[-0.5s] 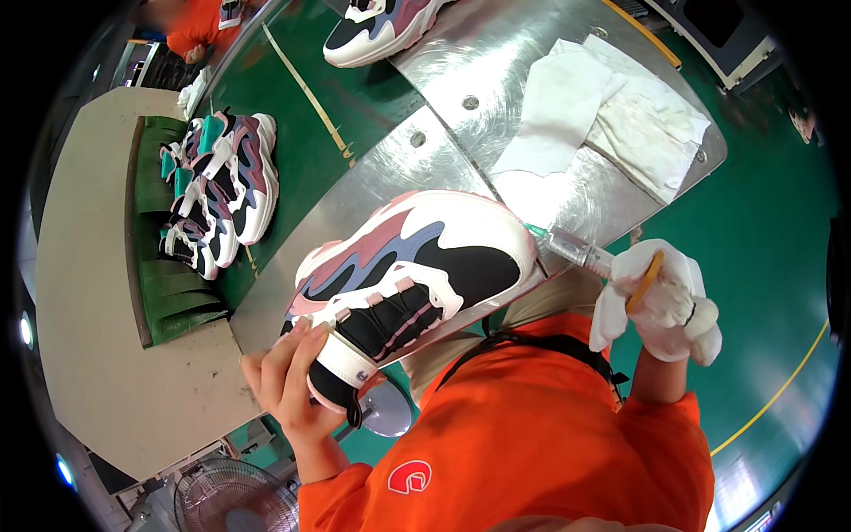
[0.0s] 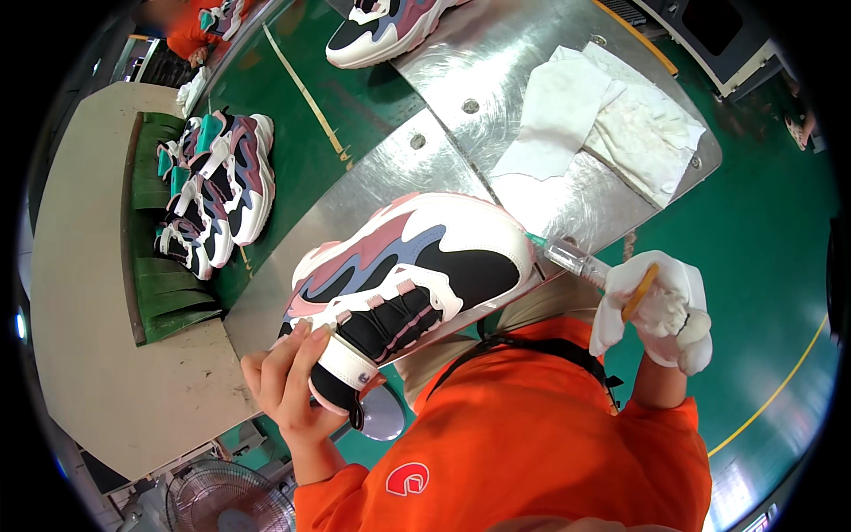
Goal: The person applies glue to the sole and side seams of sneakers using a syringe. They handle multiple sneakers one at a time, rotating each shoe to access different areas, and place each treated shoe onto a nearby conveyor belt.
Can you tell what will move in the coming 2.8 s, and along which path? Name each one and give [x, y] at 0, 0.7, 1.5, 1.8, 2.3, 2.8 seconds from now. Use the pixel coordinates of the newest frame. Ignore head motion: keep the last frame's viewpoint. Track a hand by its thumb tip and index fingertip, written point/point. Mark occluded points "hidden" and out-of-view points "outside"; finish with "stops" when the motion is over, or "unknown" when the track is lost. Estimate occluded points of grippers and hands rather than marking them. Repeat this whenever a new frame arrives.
black, white and pink sneaker: [403, 283] [408, 286] [416, 265] [394, 232] [306, 317] [285, 368]
glue syringe with green tip: [582, 263] [591, 135] [610, 83] [652, 140] [623, 167] [347, 255]
left hand: [376, 365]/[320, 329] [359, 364]/[332, 332] [367, 350]/[325, 296] [417, 243]/[426, 161] [385, 275]/[373, 170] [239, 302]/[214, 225]
right hand: [676, 367]/[613, 286] [529, 297]/[574, 184] [544, 178]/[552, 120] [574, 209]/[626, 146] [618, 229]/[632, 169] outside/[453, 280]

